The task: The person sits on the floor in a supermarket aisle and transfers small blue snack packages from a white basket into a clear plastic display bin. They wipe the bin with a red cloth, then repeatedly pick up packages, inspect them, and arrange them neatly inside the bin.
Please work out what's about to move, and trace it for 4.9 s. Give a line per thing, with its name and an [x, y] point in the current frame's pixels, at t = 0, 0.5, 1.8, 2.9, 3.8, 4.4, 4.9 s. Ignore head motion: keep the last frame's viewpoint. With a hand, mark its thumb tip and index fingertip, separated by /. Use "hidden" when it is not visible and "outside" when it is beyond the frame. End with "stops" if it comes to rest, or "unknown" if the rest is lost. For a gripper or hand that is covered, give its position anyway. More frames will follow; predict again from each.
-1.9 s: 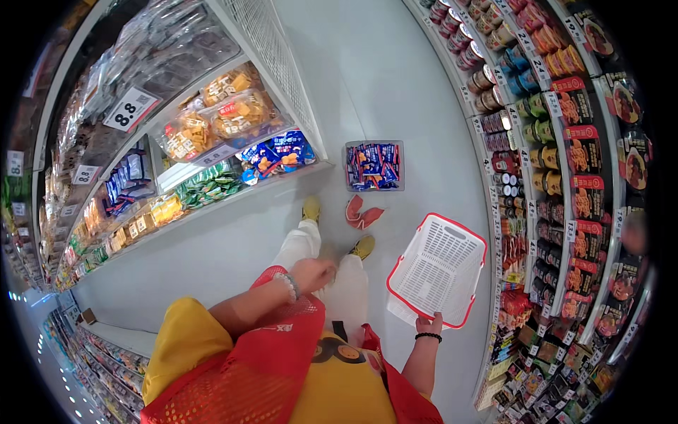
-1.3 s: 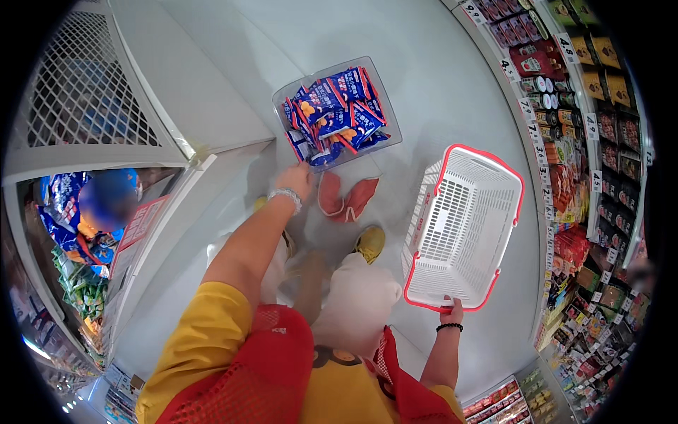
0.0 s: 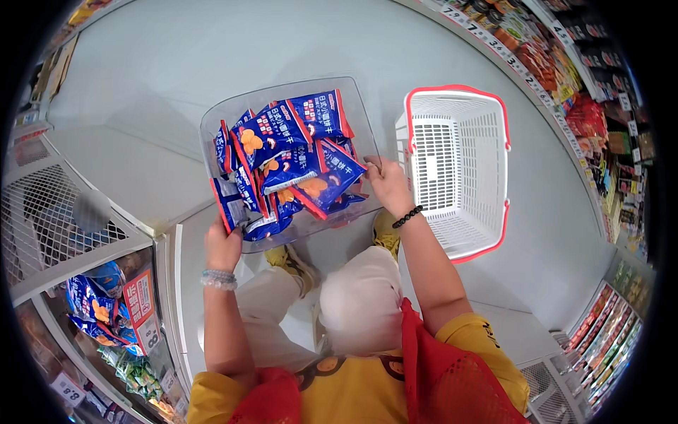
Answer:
clear plastic display bin: [291, 161] [436, 188] [481, 180] [343, 213] [430, 107] [375, 157] [221, 310]
left hand: [236, 227]/[231, 210] [498, 193]/[467, 149] [544, 292]/[581, 222] [358, 412]/outside [438, 415]/outside [409, 358]/[220, 130] [129, 319]/[175, 257]
right hand: [371, 165]/[368, 160] [408, 221]/[398, 221] [414, 218]/[404, 208] [329, 224]/[309, 206] [513, 205]/[482, 223] [504, 184]/[474, 180] [379, 351]/[425, 341]

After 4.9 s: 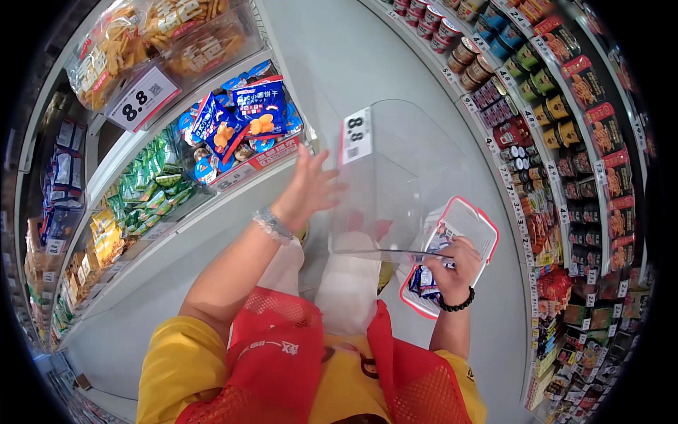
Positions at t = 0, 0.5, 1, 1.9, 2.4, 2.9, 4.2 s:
clear plastic display bin: [387, 185] [330, 268] [287, 273] [277, 239] [284, 237] [322, 230] [346, 227]
red cloth: [368, 226] [368, 226] [368, 226] [368, 226] [371, 227] [473, 287] [321, 250]
left hand: [304, 146]/[330, 158] [270, 271]/[270, 240] [250, 296]/[235, 259] [221, 280]/[203, 258] [230, 282]/[217, 262] [282, 279]/[242, 258] [308, 288]/[270, 252]
right hand: [424, 255]/[445, 260] [330, 343]/[335, 343] [331, 348]/[391, 312] [342, 248]/[343, 243] [368, 235]/[365, 237] [519, 308]/[496, 271] [298, 281]/[291, 265]

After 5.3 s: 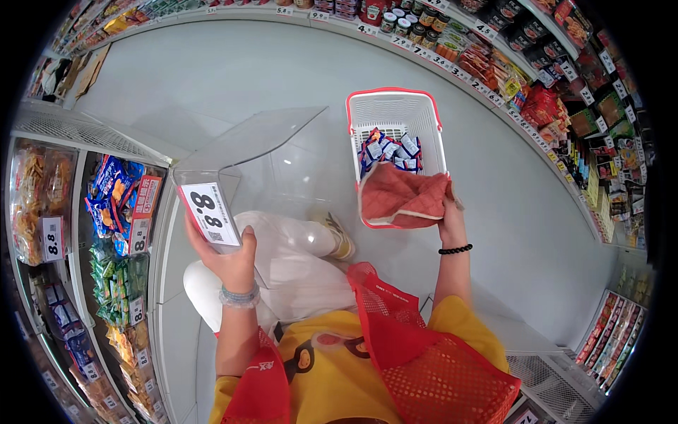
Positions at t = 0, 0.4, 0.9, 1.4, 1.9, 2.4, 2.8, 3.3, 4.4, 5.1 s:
clear plastic display bin: [254, 189] [255, 126] [191, 124] [148, 183] [152, 298] [180, 306] [197, 287] [188, 299] [205, 317] [171, 375]
red cloth: [403, 196] [433, 214] [421, 212] [424, 204] [430, 211] [380, 187] [348, 201] [281, 229] [240, 280] [123, 366]
left hand: [247, 232]/[189, 211] [250, 207]/[222, 220] [200, 201]/[120, 236] [156, 251]/[87, 267] [177, 345]/[137, 347] [189, 375]/[187, 371] [214, 350]/[225, 343] [195, 349]/[205, 339] [226, 365]/[209, 352] [111, 361]/[105, 350]
right hand: [440, 190]/[434, 179] [446, 216]/[445, 217] [411, 210]/[403, 216] [423, 195]/[413, 195] [380, 212]/[376, 219] [360, 202]/[360, 211] [356, 191]/[355, 199] [258, 198]/[255, 183] [213, 250]/[207, 230] [115, 346]/[99, 316]

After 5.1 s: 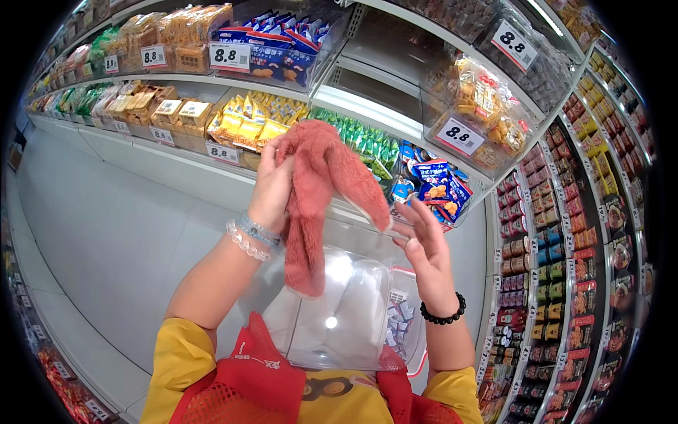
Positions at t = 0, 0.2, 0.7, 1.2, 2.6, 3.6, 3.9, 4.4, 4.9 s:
clear plastic display bin: [341, 297] [363, 295] [367, 292] [367, 280] [358, 289] [363, 286] [361, 292] stops
red cloth: [321, 191] [351, 109] [403, 143] [346, 65] [221, 173] [200, 119] [203, 142] stops
left hand: [305, 150]/[299, 128] [344, 91]/[352, 69] [415, 134]/[423, 127] [363, 66]/[361, 56] [192, 144]/[180, 132] [249, 127]/[246, 113] [320, 246]/[316, 209] [293, 251]/[294, 216] [299, 250]/[295, 214]
right hand: [410, 238]/[413, 199] [412, 290]/[418, 265] [405, 307]/[422, 281] [406, 310]/[422, 291] [424, 297]/[436, 278] [423, 296]/[431, 281] [440, 308]/[434, 297] [377, 348]/[387, 342] [401, 348]/[408, 346]

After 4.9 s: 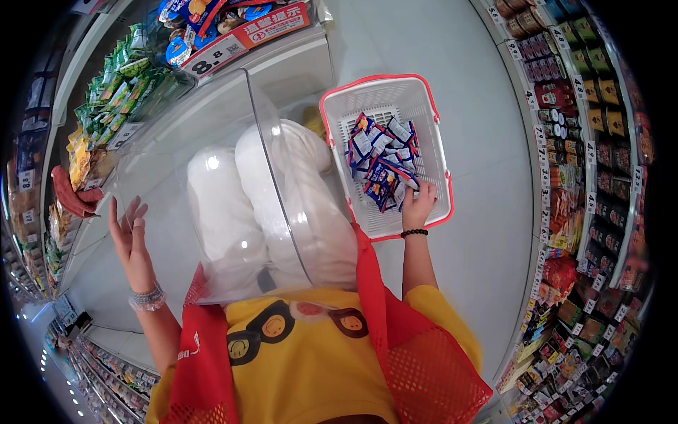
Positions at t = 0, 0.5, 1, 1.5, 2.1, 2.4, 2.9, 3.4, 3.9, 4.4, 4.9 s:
blue snack packet: [403, 180] [353, 243] [175, 303] [203, 250] [216, 256] [235, 272] [229, 284] [236, 283] [235, 285] [234, 289] [204, 310]
blue snack packet: hidden hidden hidden hidden hidden hidden hidden [407, 189] [446, 189] [237, 243] [252, 236]
left hand: [137, 220]/[116, 197] [177, 265]/[164, 216] [189, 280]/[184, 269] [177, 258]/[168, 223] [183, 263]/[177, 227] [181, 264]/[167, 234] [246, 306]/[234, 285] [249, 308]/[233, 289] [249, 313]/[231, 288] [256, 303]/[239, 285] [231, 307]/[208, 279]
right hand: [408, 187]/[416, 179] [404, 224]/[406, 250] [212, 274]/[161, 243] [224, 239]/[232, 207] [241, 240]/[251, 228] [257, 274]/[244, 259] [417, 235]/[409, 185] [401, 185]/[409, 183] [459, 206]/[457, 203] [273, 249]/[258, 260] [272, 243]/[271, 243]

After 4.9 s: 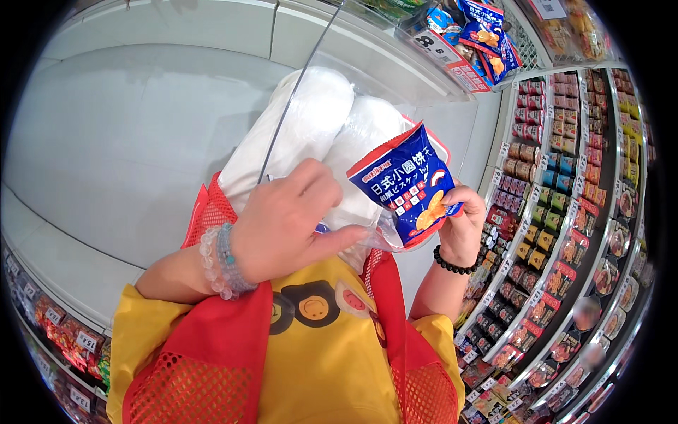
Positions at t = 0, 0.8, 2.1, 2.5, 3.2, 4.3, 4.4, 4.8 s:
blue snack packet: [318, 226] [318, 226] [318, 226] [318, 226] [309, 213] [326, 216] [328, 215] [346, 218]
blue snack packet: [408, 185] [385, 177] [380, 182] [383, 152] [347, 228] [346, 224] [349, 224] [359, 225]
blue snack packet: hidden hidden hidden hidden hidden [376, 218] [374, 219] [415, 226]
left hand: [345, 235]/[338, 191] [385, 143]/[393, 93] [387, 136]/[394, 123] [375, 142]/[390, 132] [296, 238]/[295, 223] [336, 257]/[330, 210] [340, 255]/[335, 211] [356, 232]/[348, 206]
right hand: [450, 205]/[443, 204] [398, 203]/[400, 159] [380, 221]/[403, 177] [390, 199]/[422, 166] [360, 248]/[360, 224] [371, 224]/[380, 220] [369, 221]/[372, 220] [416, 241]/[414, 245]

